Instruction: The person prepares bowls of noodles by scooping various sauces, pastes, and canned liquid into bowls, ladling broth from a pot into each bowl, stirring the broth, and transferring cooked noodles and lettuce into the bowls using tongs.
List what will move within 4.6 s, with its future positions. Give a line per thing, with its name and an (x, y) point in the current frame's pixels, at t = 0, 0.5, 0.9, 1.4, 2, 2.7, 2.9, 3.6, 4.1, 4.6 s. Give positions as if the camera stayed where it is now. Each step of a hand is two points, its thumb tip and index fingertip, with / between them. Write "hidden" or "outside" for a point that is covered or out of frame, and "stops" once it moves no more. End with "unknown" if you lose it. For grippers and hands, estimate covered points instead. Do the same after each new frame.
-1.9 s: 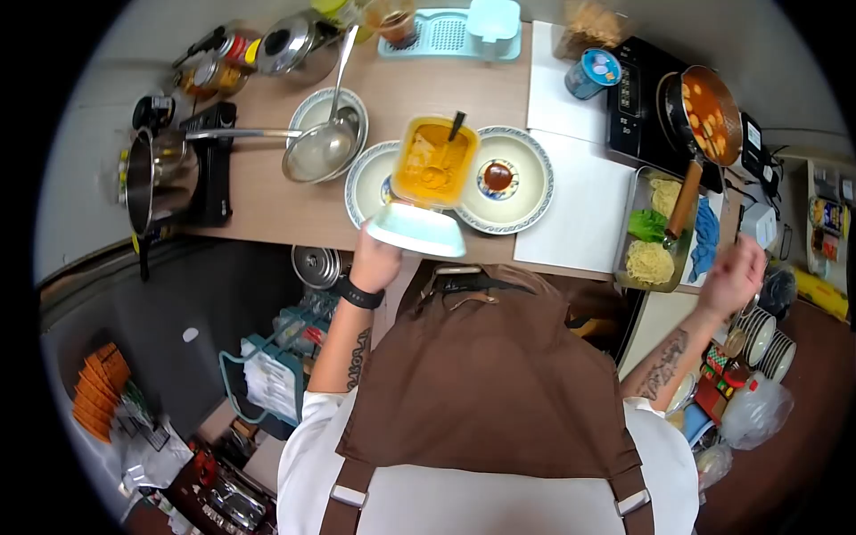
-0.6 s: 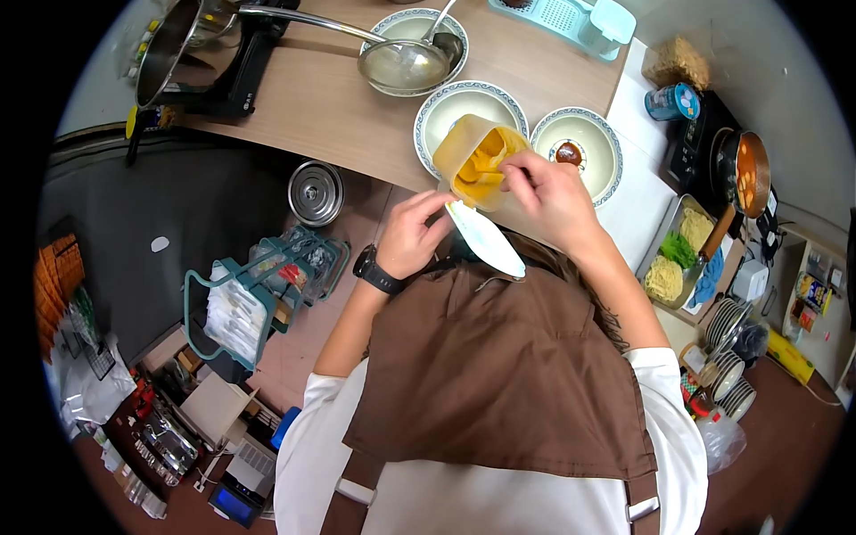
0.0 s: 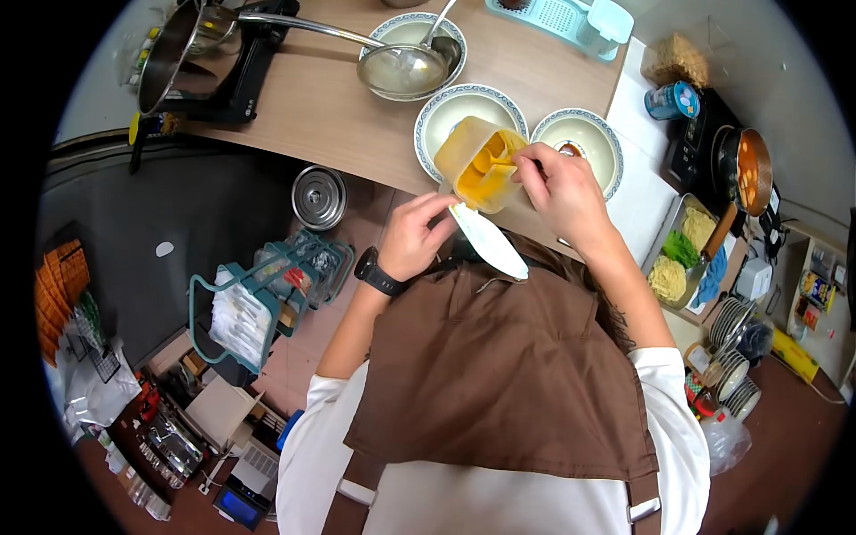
seasoning box with pale blue flip lid: (479, 167) (480, 167) (469, 164) (398, 150) (470, 159) (472, 147) (482, 143) (579, 62) (568, 6) (565, 12)
small yellow spoon: (498, 162) (508, 161) (487, 168) (497, 142) (475, 175) (554, 165) (585, 171) hidden hidden hidden
blue milk can: (671, 100) (671, 100) (671, 100) (671, 100) (671, 100) (671, 100) (671, 100) (671, 100) (672, 102) (622, 168)
left hand: (449, 219)/(456, 202) (447, 217)/(454, 200) (442, 215)/(446, 197) (382, 200)/(382, 188) (445, 209)/(446, 191) (444, 197)/(446, 178) (452, 190)/(455, 173) (555, 85)/(555, 97) (559, 18)/(558, 29) (542, 57)/(550, 59)
right hand: (524, 161)/(526, 161) (526, 167)/(524, 163) (514, 159)/(507, 162) (532, 155)/(521, 148) (500, 178)/(495, 172) (606, 177)/(590, 172) (609, 197)/(604, 187) (675, 146)/(705, 134) (665, 100)/(695, 104) (628, 184)/(627, 141)

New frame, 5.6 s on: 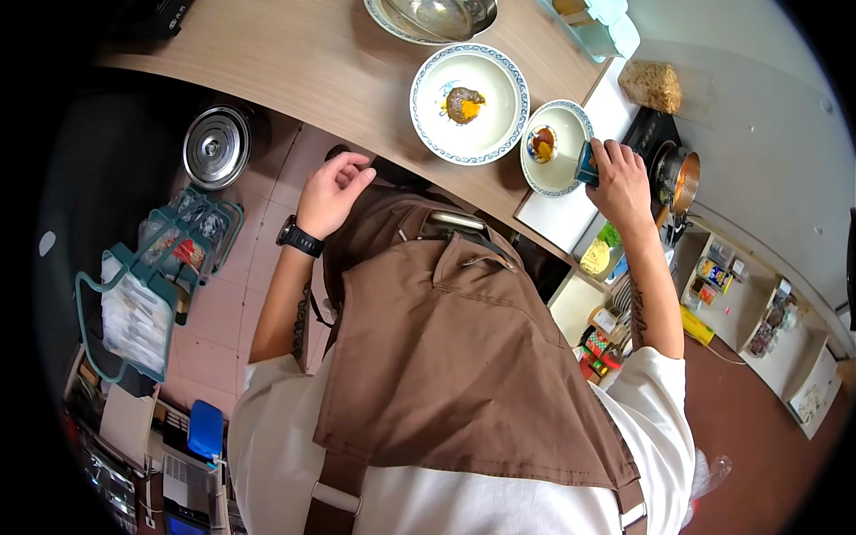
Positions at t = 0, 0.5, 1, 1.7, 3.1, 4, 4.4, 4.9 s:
left hand: (369, 174)/(366, 165) (352, 183)/(345, 170) (351, 184)/(344, 171) (354, 184)/(347, 173) (343, 191)/(334, 181) (346, 188)/(337, 179) stops
right hand: (597, 181)/(596, 142) (604, 185)/(600, 147) (608, 181)/(603, 152) (606, 184)/(601, 147) (595, 175)/(595, 134) (592, 179)/(597, 137) (599, 177)/(607, 135) (581, 174)/(592, 136)

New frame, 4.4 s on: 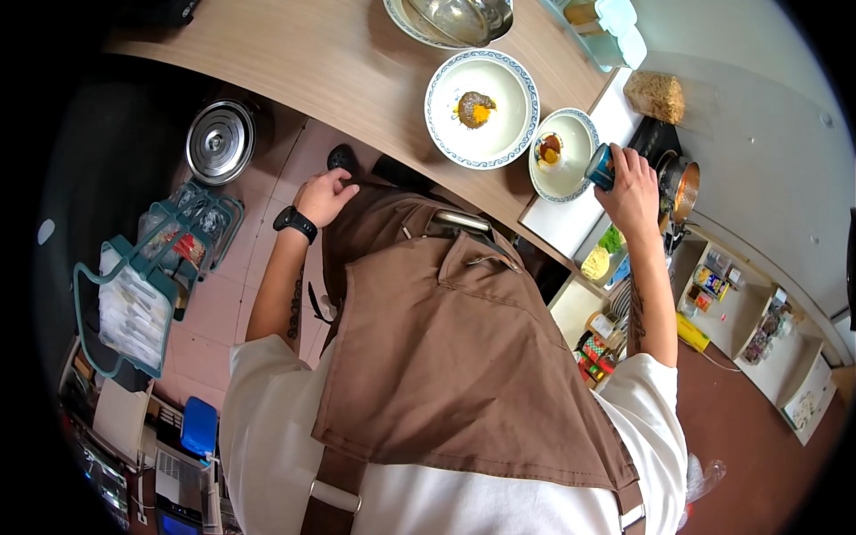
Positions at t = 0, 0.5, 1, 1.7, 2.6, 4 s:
blue milk can: (603, 167) (587, 163) (603, 189) (224, 392) (149, 457) hidden
left hand: (354, 188)/(344, 178) (358, 190)/(349, 179) (283, 254)/(282, 252) (307, 402)/(309, 398) (231, 440)/(235, 437) (207, 394)/(206, 383)
right hand: (604, 185)/(613, 144) (587, 182)/(599, 145) (593, 201)/(622, 175) (236, 406)/(203, 381) (153, 457)/(142, 456) (291, 450)/(288, 443)

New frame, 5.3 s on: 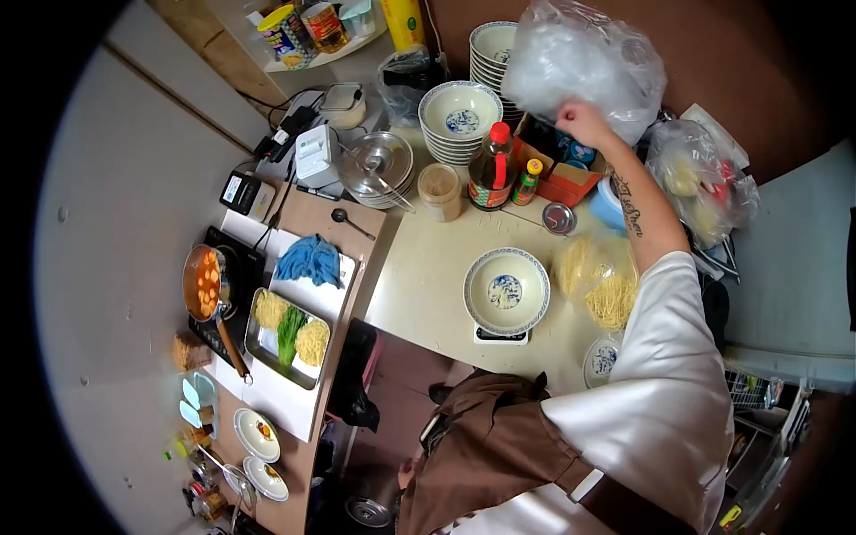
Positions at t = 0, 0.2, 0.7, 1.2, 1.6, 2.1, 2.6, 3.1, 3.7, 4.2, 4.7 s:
blue milk can: hidden hidden hidden (561, 142) (540, 276) (418, 378) (424, 351) (414, 330) stops
kitchen knife with wooden handle: hidden hidden hidden hidden hidden hidden hidden (481, 296) (407, 306) (410, 302) (417, 297)
left hand: (415, 458)/(408, 455) (402, 441)/(401, 438) (417, 434)/(414, 432) (420, 432)/(419, 430) (422, 392)/(405, 369) (444, 391)/(416, 363) (444, 361)/(415, 336) (434, 342)/(403, 317) (425, 343)/(403, 320) stops
right hand: (561, 121)/(556, 114) (562, 153)/(572, 153) (554, 165)/(569, 165) (578, 122)/(575, 139) (559, 252)/(540, 246) (615, 209)/(609, 200) (649, 193)/(653, 191) (494, 350)/(491, 348) (425, 339)/(433, 334) (424, 337)/(431, 331) (427, 334)/(437, 328)

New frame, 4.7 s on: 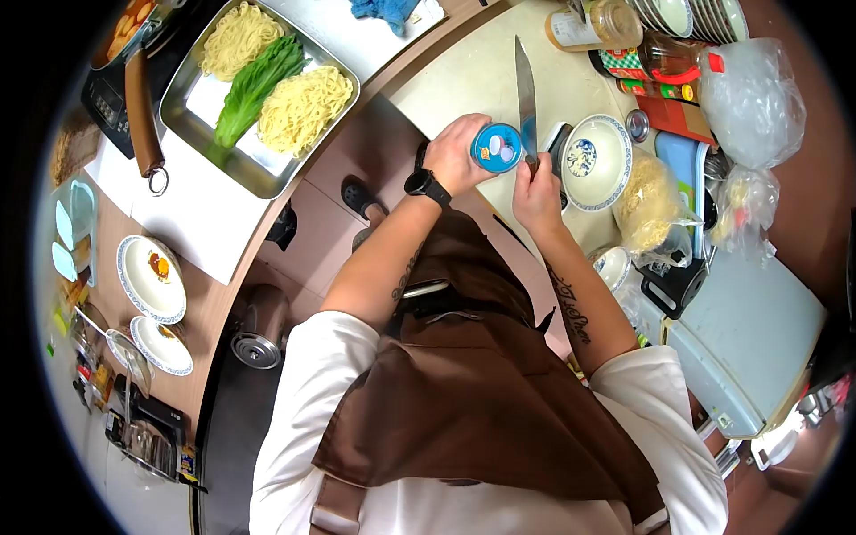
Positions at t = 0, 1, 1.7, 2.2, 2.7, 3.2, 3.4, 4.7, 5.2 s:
blue milk can: (495, 148) (496, 136) (496, 142) (496, 142) (496, 142) (495, 138) (493, 132) (379, 333) (184, 401)
kitchen knife with wooden handle: (527, 110) (560, 68) (528, 109) (521, 101) (522, 99) (635, 143) (704, 203) hidden hidden
left hand: (499, 161)/(489, 121) (469, 190)/(451, 135) (507, 162)/(498, 117) (505, 160)/(495, 115) (501, 161)/(497, 118) (501, 162)/(494, 114) (505, 158)/(500, 111) (415, 342)/(338, 338) (258, 441)/(213, 434)
right hand: (519, 162)/(529, 160) (553, 111)/(539, 112) (531, 163)/(535, 162) (522, 154)/(535, 150) (522, 151)/(533, 147) (611, 199)/(610, 192) (695, 258)/(698, 243) (448, 358)/(387, 300) (206, 418)/(167, 403)

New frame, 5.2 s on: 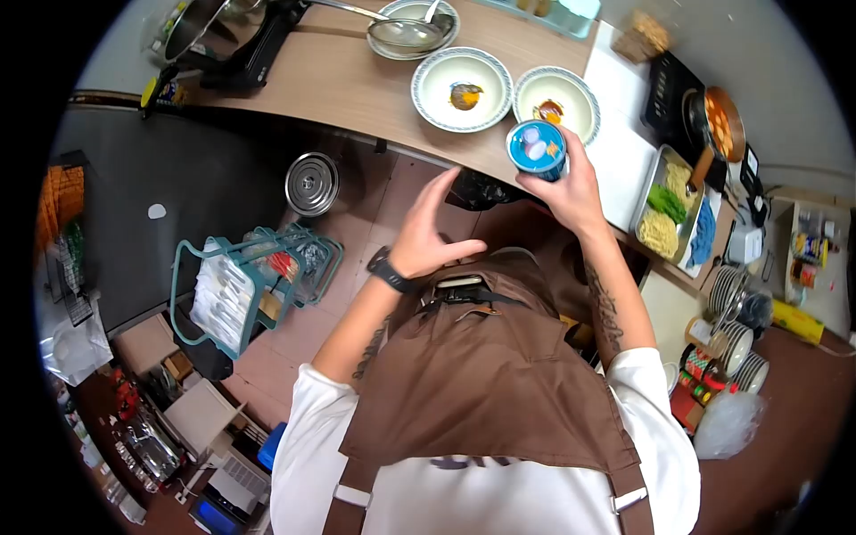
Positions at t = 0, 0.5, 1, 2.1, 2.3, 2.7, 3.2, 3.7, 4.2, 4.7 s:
blue milk can: (538, 150) (493, 106) (495, 106) (558, 118) (582, 131) (582, 137) (601, 136) (640, 94) (636, 67) (635, 68)
left hand: (481, 246)/(457, 169) (363, 280)/(353, 276) (329, 183)/(328, 184) (348, 210)/(348, 210) (348, 211)/(348, 213) (350, 211)/(349, 213) (352, 205)/(351, 204) (358, 202)/(359, 204) (389, 228)/(387, 229) (415, 239)/(412, 241)
right hand: (524, 177)/(551, 130) (489, 110)/(481, 78) (482, 113)/(492, 72) (528, 109)/(570, 89) (568, 133)/(592, 102) (577, 143)/(588, 108) (579, 131)/(611, 109) (638, 84)/(665, 86) (638, 68)/(673, 75) (592, 295)/(587, 287)

